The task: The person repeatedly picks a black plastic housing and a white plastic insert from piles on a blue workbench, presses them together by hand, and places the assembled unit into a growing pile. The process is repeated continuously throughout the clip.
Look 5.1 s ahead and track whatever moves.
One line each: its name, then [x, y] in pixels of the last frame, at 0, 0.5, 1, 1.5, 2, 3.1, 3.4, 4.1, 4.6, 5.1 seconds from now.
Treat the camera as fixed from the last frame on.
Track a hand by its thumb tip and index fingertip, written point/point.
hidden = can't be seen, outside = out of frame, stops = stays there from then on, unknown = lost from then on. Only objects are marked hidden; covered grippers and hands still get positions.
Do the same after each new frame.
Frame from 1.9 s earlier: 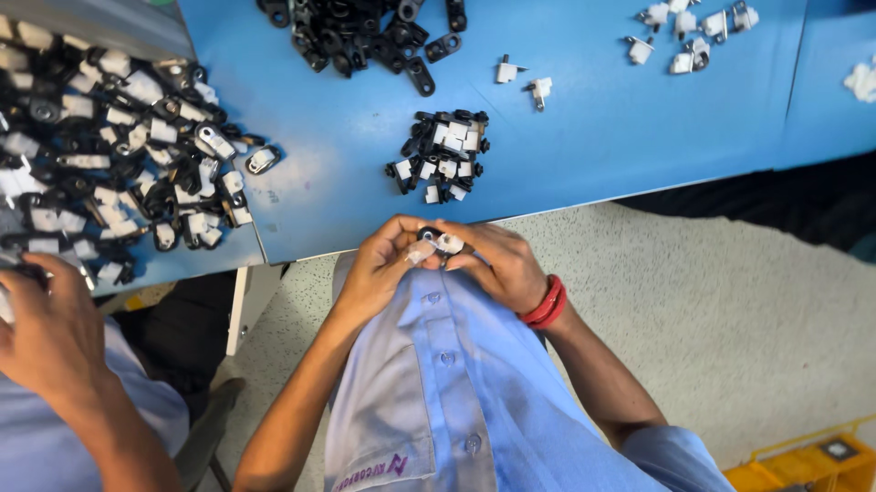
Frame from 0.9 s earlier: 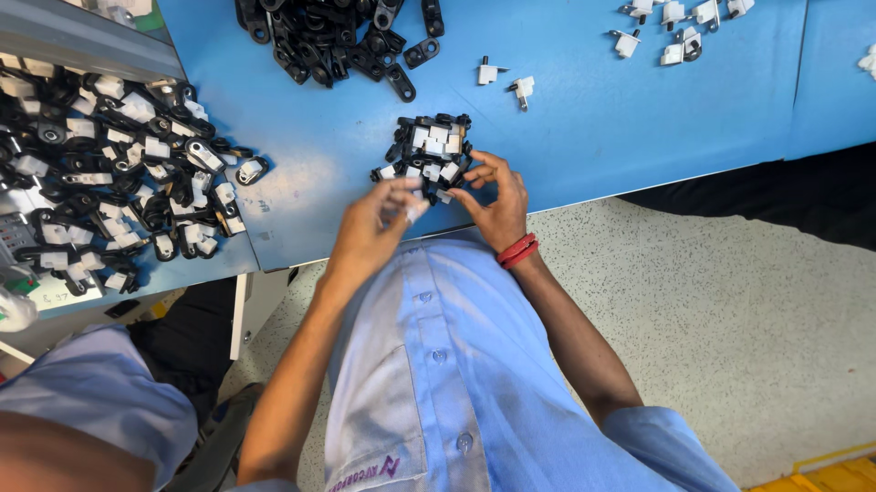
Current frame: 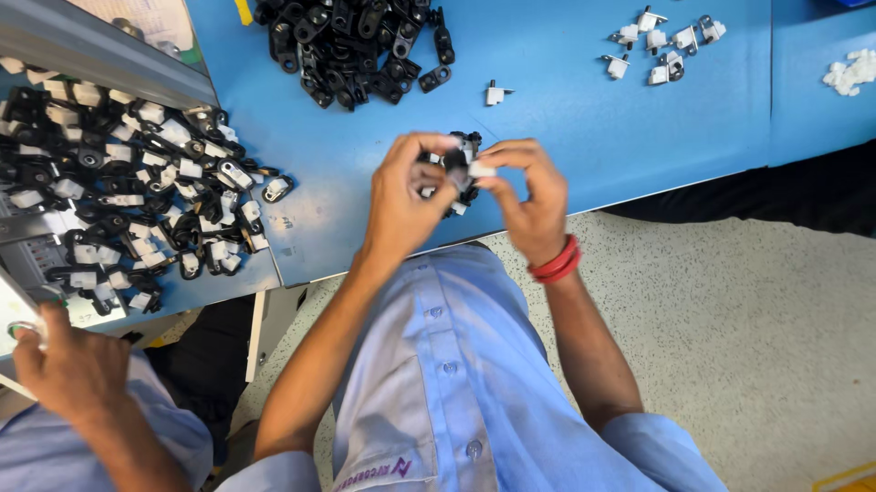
black plastic housing: [456, 167] [427, 247] [426, 223] [434, 230] [431, 226] [419, 227] [431, 255] [449, 228] [422, 219] [441, 217]
white plastic insert with pin: [482, 169] [449, 251] [433, 225] [444, 241] [441, 237] [430, 239] [438, 273] [454, 253] [422, 217] [445, 215]
left hand: [454, 174]/[444, 141] [417, 224]/[447, 241] [414, 241]/[414, 225] [433, 246]/[437, 241] [399, 246]/[412, 231] [398, 220]/[405, 215] [407, 240]/[418, 234] [421, 256]/[426, 213] [396, 227]/[398, 208] [418, 217]/[427, 202]
right hand: [490, 171]/[498, 158] [459, 239]/[445, 234] [436, 233]/[427, 203] [435, 251]/[453, 224] [427, 247]/[453, 226] [413, 260]/[436, 226] [417, 301]/[437, 257] [430, 285]/[451, 234] [503, 179]/[521, 123] [442, 234]/[446, 204]

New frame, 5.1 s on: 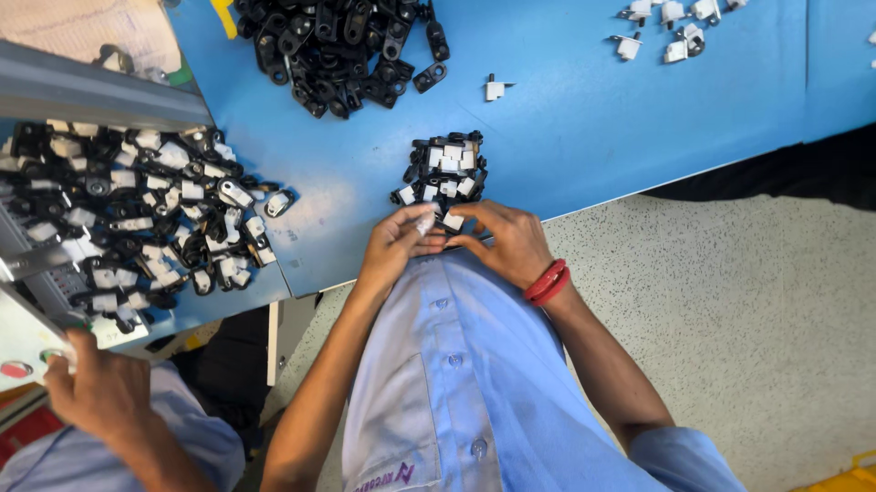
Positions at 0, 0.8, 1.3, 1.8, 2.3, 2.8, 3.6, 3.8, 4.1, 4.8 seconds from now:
black plastic housing: [430, 77] [430, 77] [424, 80] [480, 183] [465, 263] [458, 271] [441, 271] [442, 273] [437, 278] [420, 300]
white plastic insert with pin: [494, 90] [494, 90] [517, 123] [505, 177] [469, 243] [459, 260] [459, 263] [463, 266] [473, 286] [440, 310]
left hand: [426, 223]/[434, 208] [436, 227]/[426, 211] [416, 119]/[432, 91] [465, 168]/[478, 159] [450, 240]/[454, 223] [441, 266]/[438, 246] [431, 265]/[443, 244] [423, 276]/[441, 250] [425, 271]/[435, 248] [420, 254]/[432, 256]
right hand: [452, 241]/[453, 210] [506, 153]/[507, 139] [516, 122]/[516, 105] [505, 184]/[513, 163] [479, 236]/[471, 215] [470, 253]/[465, 233] [457, 267]/[485, 238] [454, 273]/[492, 243] [449, 281]/[473, 266] [436, 329]/[452, 284]

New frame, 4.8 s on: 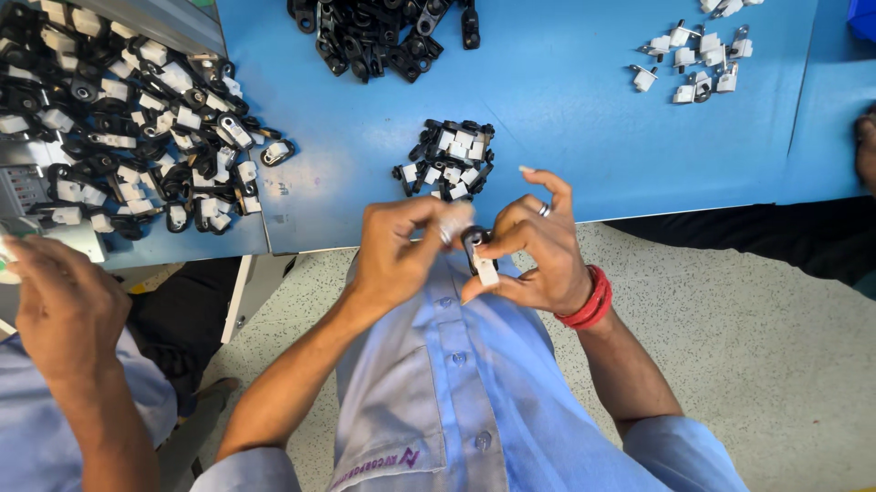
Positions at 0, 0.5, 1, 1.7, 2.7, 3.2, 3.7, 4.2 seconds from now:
black plastic housing: [476, 249] [490, 234] [482, 208] [427, 193] hidden hidden hidden hidden
white plastic insert with pin: [485, 268] [497, 253] [499, 210] [434, 194] hidden hidden hidden hidden
black plastic housing: [471, 30] [471, 30] [471, 30] [471, 30] [471, 30] [454, 37] [463, 164] [479, 221]
white plastic insert with pin: [643, 79] [643, 79] [643, 79] [643, 79] [643, 79] [618, 61] [495, 155] [499, 203]
left hand: [452, 219]/[462, 224] [446, 238]/[474, 219] [443, 216]/[462, 194] [429, 195]/[426, 186] [505, 55]/[517, 38] [459, 50]/[463, 30] [457, 179]/[458, 143] [457, 208]/[465, 190]
right hand: [461, 295]/[487, 252] [467, 284]/[503, 240] [477, 238]/[498, 201] [524, 195]/[536, 166] [591, 108]/[606, 93] [603, 63]/[616, 43] [485, 172]/[496, 123] [503, 208]/[507, 191]

